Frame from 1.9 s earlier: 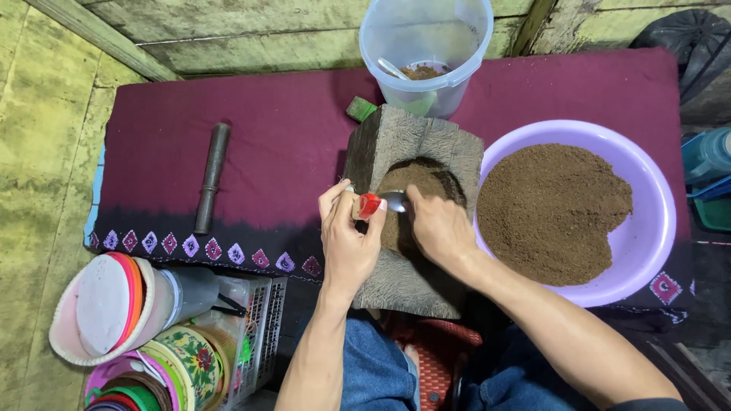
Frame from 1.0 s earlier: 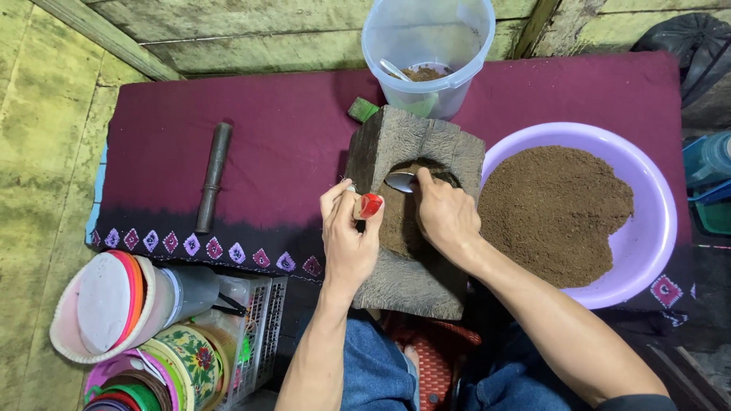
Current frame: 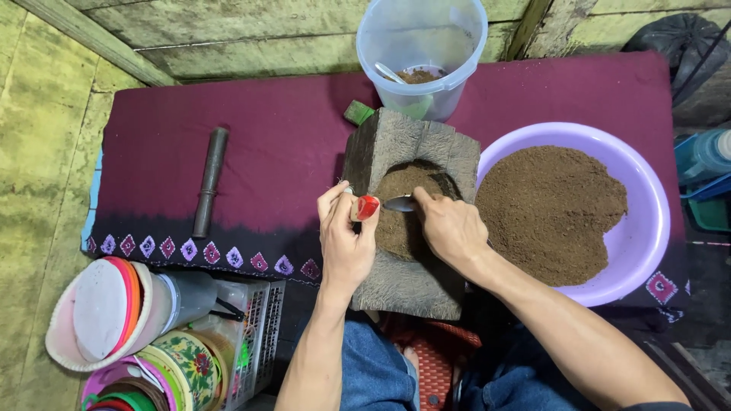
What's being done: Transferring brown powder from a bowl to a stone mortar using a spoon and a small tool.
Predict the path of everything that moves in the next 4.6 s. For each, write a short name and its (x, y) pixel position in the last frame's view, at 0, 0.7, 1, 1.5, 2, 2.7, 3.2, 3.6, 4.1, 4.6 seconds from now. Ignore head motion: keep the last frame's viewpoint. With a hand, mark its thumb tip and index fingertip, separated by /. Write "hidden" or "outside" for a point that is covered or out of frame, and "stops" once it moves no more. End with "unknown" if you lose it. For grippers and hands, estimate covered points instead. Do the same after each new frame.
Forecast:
metal spoon: (402, 203) (399, 190) (395, 212) (399, 187) (398, 185) (393, 197) (404, 183) (390, 228) (402, 209) (398, 198)
right hand: (430, 207)/(423, 206) (426, 197)/(417, 199) (414, 211)/(409, 215) (415, 191)/(420, 197) (412, 191)/(415, 197) (409, 199)/(407, 203) (419, 189)/(422, 187) (409, 227)/(404, 229) (426, 208)/(416, 207) (413, 201)/(415, 200)

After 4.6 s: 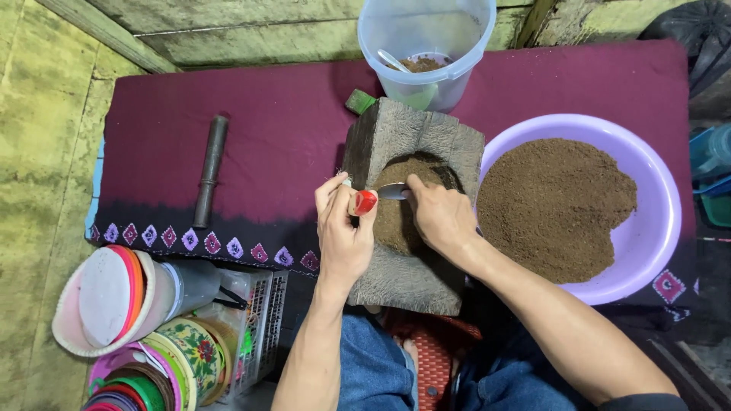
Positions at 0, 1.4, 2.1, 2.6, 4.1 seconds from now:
metal spoon: (396, 191) (422, 198) (412, 235) (405, 234) (564, 193)
small brush with red-tipped handle: (354, 199) (353, 201) (355, 201) (330, 202) (361, 236)
left hand: (373, 195)/(360, 216) (375, 202)/(361, 215) (381, 201)/(361, 216) (360, 203)/(345, 225) (380, 231)/(354, 246)
right hand: (411, 194)/(415, 193) (448, 194)/(445, 195) (441, 240)/(435, 231) (423, 252)/(432, 238) (598, 193)/(599, 191)

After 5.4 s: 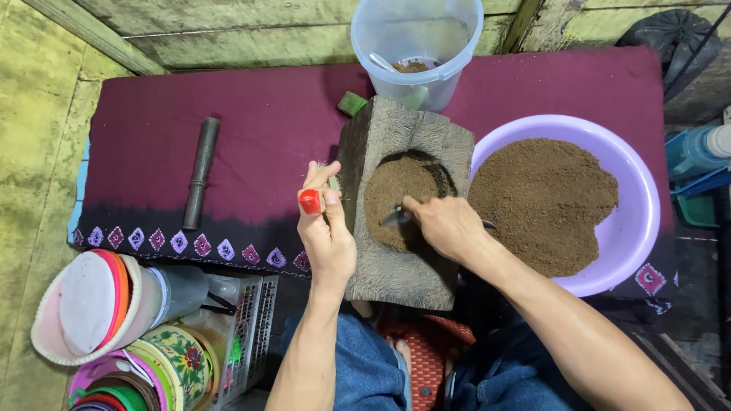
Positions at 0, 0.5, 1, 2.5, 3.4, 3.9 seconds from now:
metal spoon: (396, 216) (389, 200) (410, 226) (401, 226) (544, 196) (492, 174)
small brush with red-tipped handle: (320, 195) (343, 190) (346, 189) (322, 224) (419, 190) (351, 228)
left hand: (330, 190)/(343, 197) (353, 192)/(359, 204) (358, 189)/(356, 207) (340, 218)/(332, 219) (433, 193)/(427, 177) (368, 220)/(355, 241)
right hand: (426, 209)/(409, 209) (409, 197)/(405, 194) (439, 216)/(426, 215) (416, 236)/(437, 245) (566, 203)/(563, 199) (510, 175)/(504, 173)

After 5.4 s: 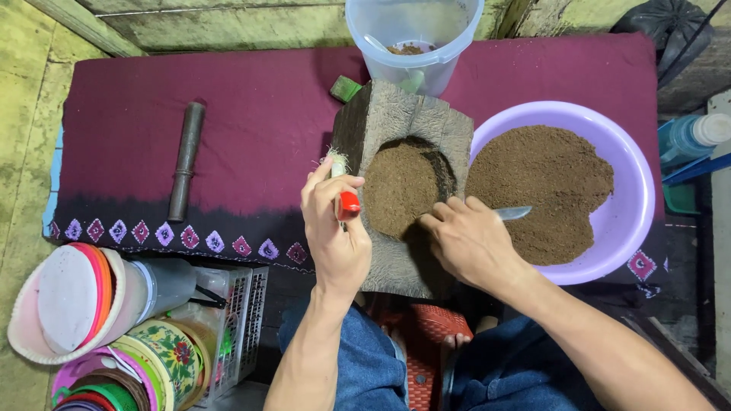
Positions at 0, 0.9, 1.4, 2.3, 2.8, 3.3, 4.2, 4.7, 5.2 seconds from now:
metal spoon: (505, 213) (497, 216) (414, 177) (414, 205) (418, 184) (413, 160) (425, 167) (410, 153) (413, 173)
small brush with red-tipped handle: (342, 190) (351, 193) (357, 196) (367, 195) (367, 196) (368, 197) (370, 197) stops
left hand: (350, 192)/(353, 197) (360, 191)/(363, 190) (360, 192)/(370, 189) (362, 206)/(377, 189) (362, 208)/(377, 188) (362, 210)/(378, 191) (362, 210)/(379, 189) (364, 204)/(380, 187) (365, 202)/(379, 187)
right hand: (433, 242)/(433, 229) (421, 248)/(422, 232) (426, 182)/(434, 179) (442, 209)/(431, 203) (447, 185)/(438, 179) (440, 166)/(434, 162) (453, 175)/(448, 169) (441, 163)/(436, 147) (442, 188)/(434, 169)

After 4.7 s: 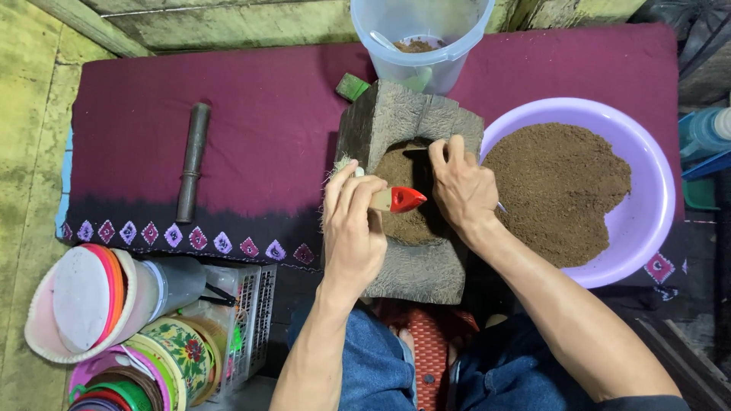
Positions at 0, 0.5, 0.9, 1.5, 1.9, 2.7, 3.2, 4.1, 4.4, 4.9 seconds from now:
metal spoon: (418, 152) (421, 172) (421, 207) (423, 216) (424, 184) (412, 178) (409, 205) (404, 151) (398, 166) (393, 211)
left hand: (371, 207)/(387, 189) (372, 205)/(386, 190) (372, 205)/(386, 190) (373, 201)/(384, 187) (374, 199)/(384, 183) (391, 196)/(383, 185) stops
right hand: (451, 161)/(445, 145) (452, 188)/(443, 168) (458, 223)/(446, 214) (458, 225)/(445, 219) (449, 193)/(439, 190) (438, 183)/(423, 181) (444, 211)/(424, 206) (436, 162)/(425, 157) (427, 176)/(417, 176) (415, 217)/(411, 216)

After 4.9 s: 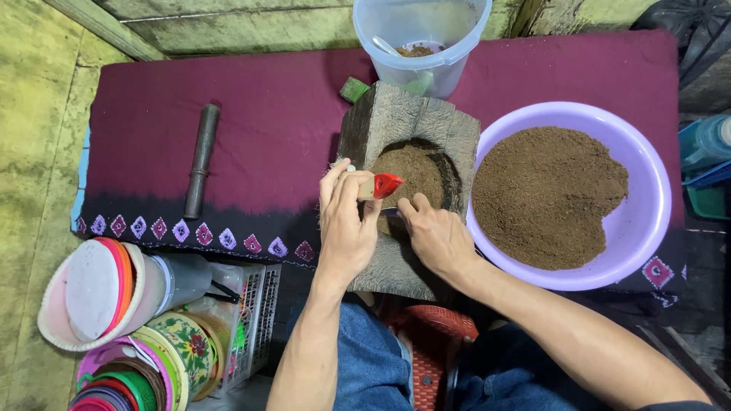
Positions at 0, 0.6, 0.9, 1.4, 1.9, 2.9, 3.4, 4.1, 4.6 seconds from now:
metal spoon: (391, 211) (400, 155) (395, 162) (391, 220) (397, 166) (407, 210) (398, 155) (391, 218) (411, 161)
small brush with red-tipped handle: (364, 186) (333, 181) (334, 179) (340, 181) (344, 182) (350, 179) stops
left hand: (384, 192)/(376, 188) (344, 182)/(347, 177) (343, 177)/(346, 176) (350, 176)/(350, 188) (360, 176)/(354, 189) (368, 181)/(355, 193) stops
right hand: (412, 217)/(409, 217) (425, 165)/(424, 164) (415, 169)/(412, 178) (407, 220)/(411, 223) (419, 172)/(419, 172) (421, 210)/(428, 208) (416, 165)/(420, 164) (411, 220)/(410, 220) (437, 175)/(430, 169)

